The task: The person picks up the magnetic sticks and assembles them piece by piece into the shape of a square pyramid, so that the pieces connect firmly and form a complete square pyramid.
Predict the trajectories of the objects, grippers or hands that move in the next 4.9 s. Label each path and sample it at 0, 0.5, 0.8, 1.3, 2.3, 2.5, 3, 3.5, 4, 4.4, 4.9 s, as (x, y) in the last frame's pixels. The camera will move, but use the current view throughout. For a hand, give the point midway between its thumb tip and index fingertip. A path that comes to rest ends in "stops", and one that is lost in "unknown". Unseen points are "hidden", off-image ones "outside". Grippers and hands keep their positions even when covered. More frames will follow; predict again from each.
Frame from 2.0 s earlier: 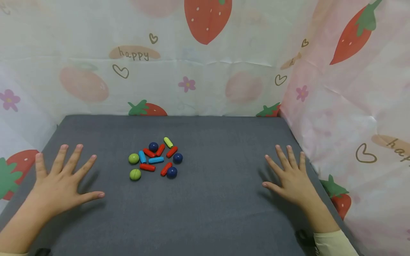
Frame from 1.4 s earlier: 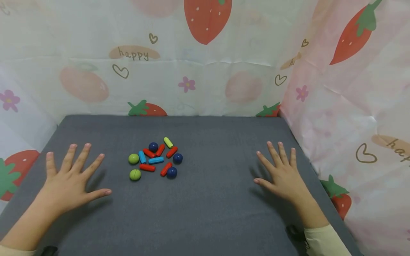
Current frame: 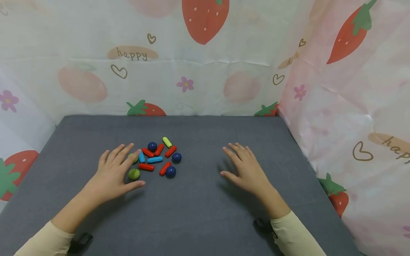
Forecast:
dark blue magnetic ball: (170, 172) (170, 172) (170, 172) (170, 172) (170, 172) (170, 172) (171, 171) (172, 172) (176, 173) (185, 172) (195, 170)
red magnetic stick: (165, 169) (165, 169) (165, 169) (165, 169) (165, 169) (165, 169) (165, 167) (166, 167) (167, 169) (171, 171) (179, 170)
left hand: (145, 165) (155, 164) (159, 163) (163, 164) (165, 167) (166, 167) (166, 168) (166, 168) (167, 169) (170, 170) (178, 168)
right hand: (219, 158) (209, 159) (202, 160) (191, 163) (173, 166) (172, 167) (171, 167) (172, 167) (176, 168) (184, 168) (192, 166)

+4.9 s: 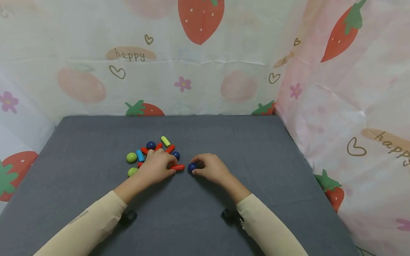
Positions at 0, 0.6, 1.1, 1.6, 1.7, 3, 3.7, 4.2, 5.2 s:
dark blue magnetic ball: (193, 169) (197, 166) (201, 167) (202, 167) (203, 167) (207, 163) (206, 162) (206, 162) hidden
red magnetic stick: (177, 168) (186, 167) (189, 168) (191, 167) (191, 167) (195, 162) (195, 162) (194, 163) (192, 165)
dark blue magnetic ball: (176, 156) hidden hidden hidden hidden (175, 156) (180, 162) stops
left hand: (177, 167) (185, 166) (187, 166) (187, 163) (186, 161) (177, 154) (181, 160) stops
right hand: (190, 164) (195, 162) (197, 163) (199, 163) (199, 163) (202, 159) (202, 159) (202, 159) (190, 162)

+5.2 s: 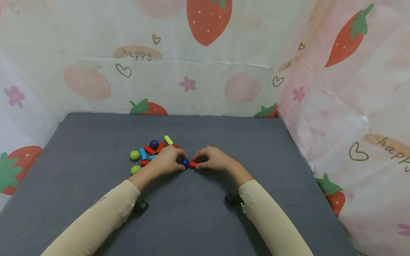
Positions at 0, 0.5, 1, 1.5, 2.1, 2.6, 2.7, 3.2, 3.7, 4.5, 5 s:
red magnetic stick: (194, 165) (194, 165) (195, 167) (197, 165) (201, 164) (203, 165) stops
dark blue magnetic ball: (184, 164) (185, 163) (186, 163) (190, 160) (196, 158) (198, 159) stops
red magnetic stick: (145, 163) (145, 163) (145, 163) hidden hidden (150, 164) (150, 164) (151, 165) (158, 166) (171, 158) (184, 157)
left hand: (185, 161) (186, 161) (188, 160) (181, 157) (161, 158) (156, 162) (156, 163) (155, 164) (162, 165) (175, 158) (186, 156)
right hand: (192, 162) (192, 164) (192, 164) (194, 162) (198, 162) (201, 162) stops

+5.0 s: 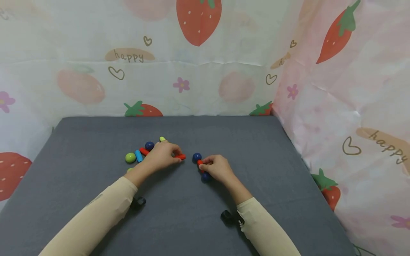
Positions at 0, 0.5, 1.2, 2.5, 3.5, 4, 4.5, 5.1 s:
dark blue magnetic ball: (206, 177) (205, 177) (202, 181) (202, 184) stops
red magnetic stick: (180, 157) (188, 158) (189, 160) stops
lime green magnetic ball: (130, 171) (130, 171) (130, 171) (130, 171) (130, 171) (132, 172) (137, 168) (157, 155)
left hand: (182, 157) (189, 157) (190, 158) (187, 154) (138, 162) (139, 169) (142, 166) (160, 154)

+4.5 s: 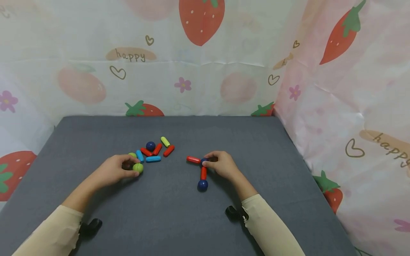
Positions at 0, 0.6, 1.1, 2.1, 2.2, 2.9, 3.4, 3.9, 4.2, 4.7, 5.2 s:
dark blue magnetic ball: (202, 186) (202, 186) (202, 186) (202, 187) (201, 188) (189, 192) (189, 193) (187, 193) (186, 193) stops
red magnetic stick: (204, 174) (204, 174) (204, 174) (204, 175) (204, 175) (198, 181) (198, 182) stops
dark blue magnetic ball: (204, 162) (205, 162) (205, 163) (205, 163) (205, 164) (204, 171) (204, 174) (204, 175) (205, 176) stops
red magnetic stick: (193, 160) (193, 160) (193, 160) (195, 161) (195, 162) (195, 165) (195, 164) (195, 164) (197, 165) (199, 165) (201, 165)
lime green magnetic ball: (138, 169) (158, 156) (173, 155) (183, 158) (184, 158) (188, 158) (188, 158) (190, 158) (192, 158) (195, 158) (197, 159)
left hand: (142, 166) (161, 155) (175, 154) (185, 156) (185, 156) (188, 155) (189, 156) (178, 151) (163, 152) (155, 157) (158, 158)
right hand: (201, 159) (201, 158) (201, 159) (202, 159) (202, 160) (201, 166) (193, 162) (194, 164) (196, 164) (197, 165) (199, 165)

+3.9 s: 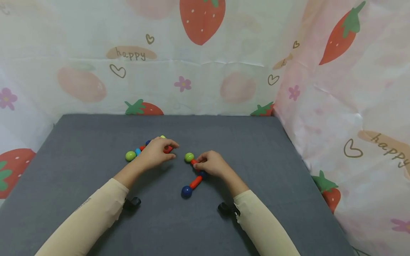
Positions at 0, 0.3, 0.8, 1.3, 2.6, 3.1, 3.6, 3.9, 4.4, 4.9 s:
red magnetic stick: (194, 164) (196, 164) (198, 164) (200, 164) (201, 164) (201, 165) (201, 165) (201, 165) (200, 166) (201, 170)
light blue magnetic stick: (150, 157) (150, 157) (150, 157) (154, 158) (168, 156) (178, 158) (185, 159) (188, 160) stops
left hand: (177, 150) (163, 151) (154, 156) (157, 157) (170, 155) (180, 156) (185, 158) (187, 158) stops

